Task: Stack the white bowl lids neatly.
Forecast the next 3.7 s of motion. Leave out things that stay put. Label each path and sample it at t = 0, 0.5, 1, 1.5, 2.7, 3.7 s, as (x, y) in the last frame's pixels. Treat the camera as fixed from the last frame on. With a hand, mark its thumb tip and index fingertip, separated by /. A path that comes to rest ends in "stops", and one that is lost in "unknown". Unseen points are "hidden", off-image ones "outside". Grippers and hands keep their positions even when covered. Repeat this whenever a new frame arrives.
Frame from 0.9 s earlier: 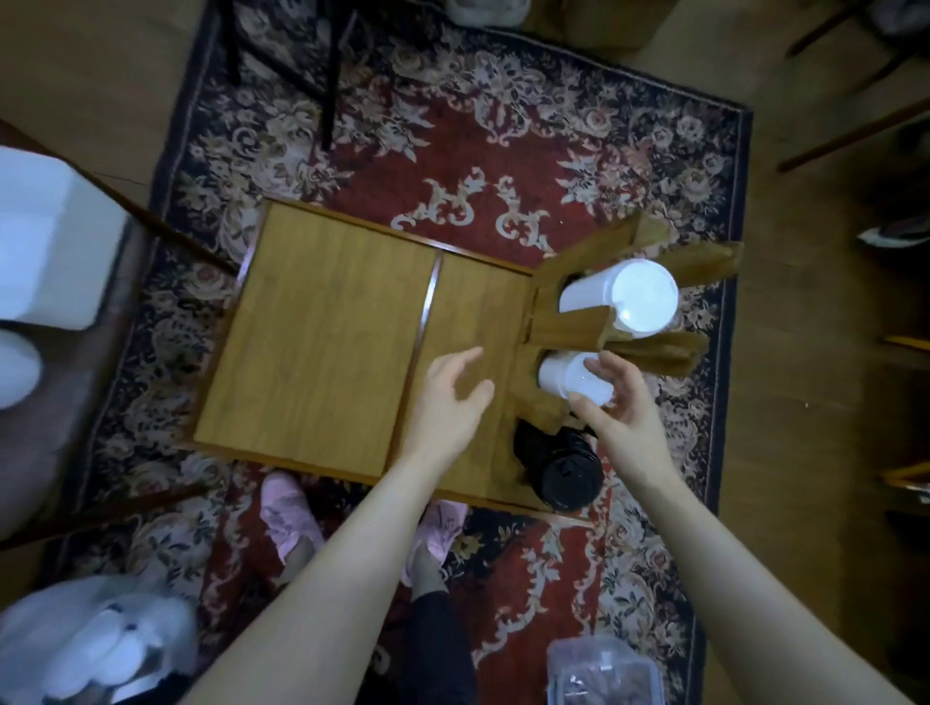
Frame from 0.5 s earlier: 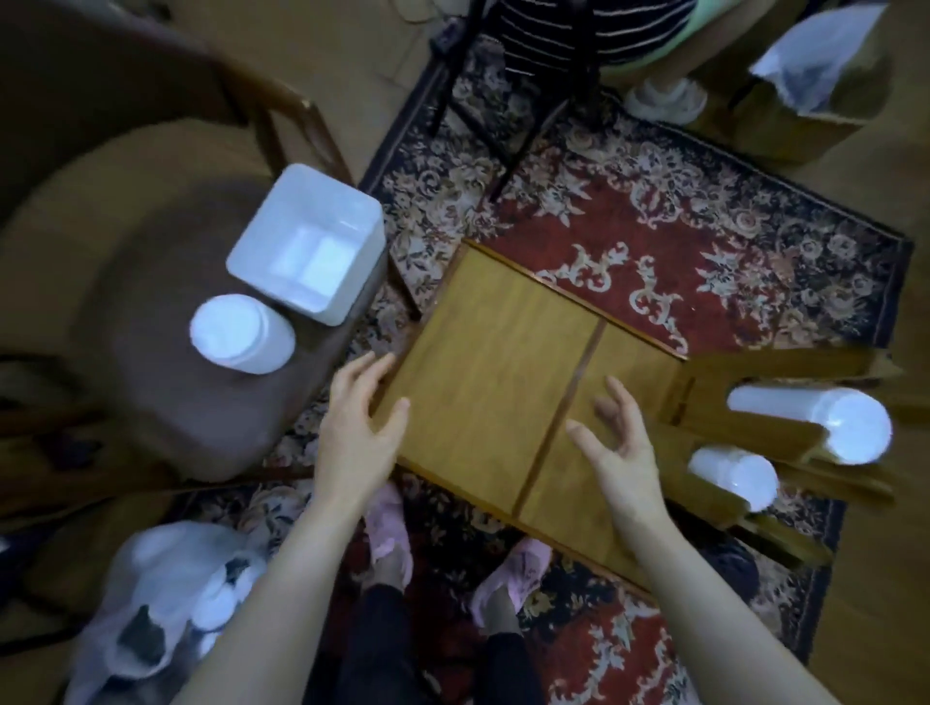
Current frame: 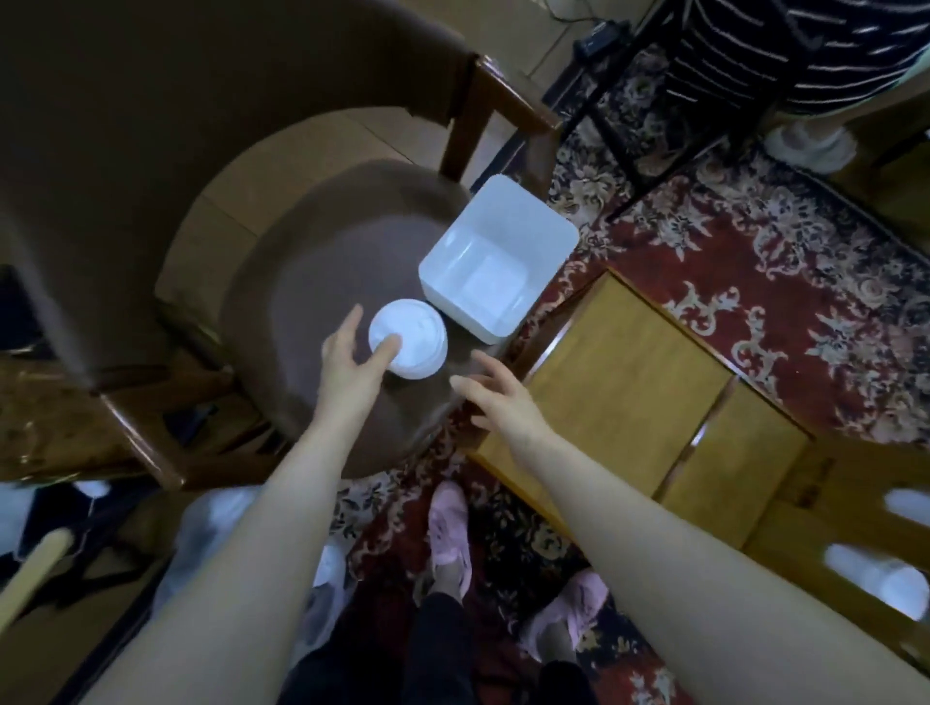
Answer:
stack of white round lids: (408, 337) (415, 347) (527, 415) (864, 611) (901, 597) (914, 606)
left hand: (396, 334)/(359, 302) (396, 346)/(392, 327) (515, 410)/(507, 396) (912, 629)/(880, 583) outside/(909, 576) outside
right hand: (450, 377)/(468, 350) (418, 359)/(432, 347) (553, 443)/(557, 409) outside outside outside

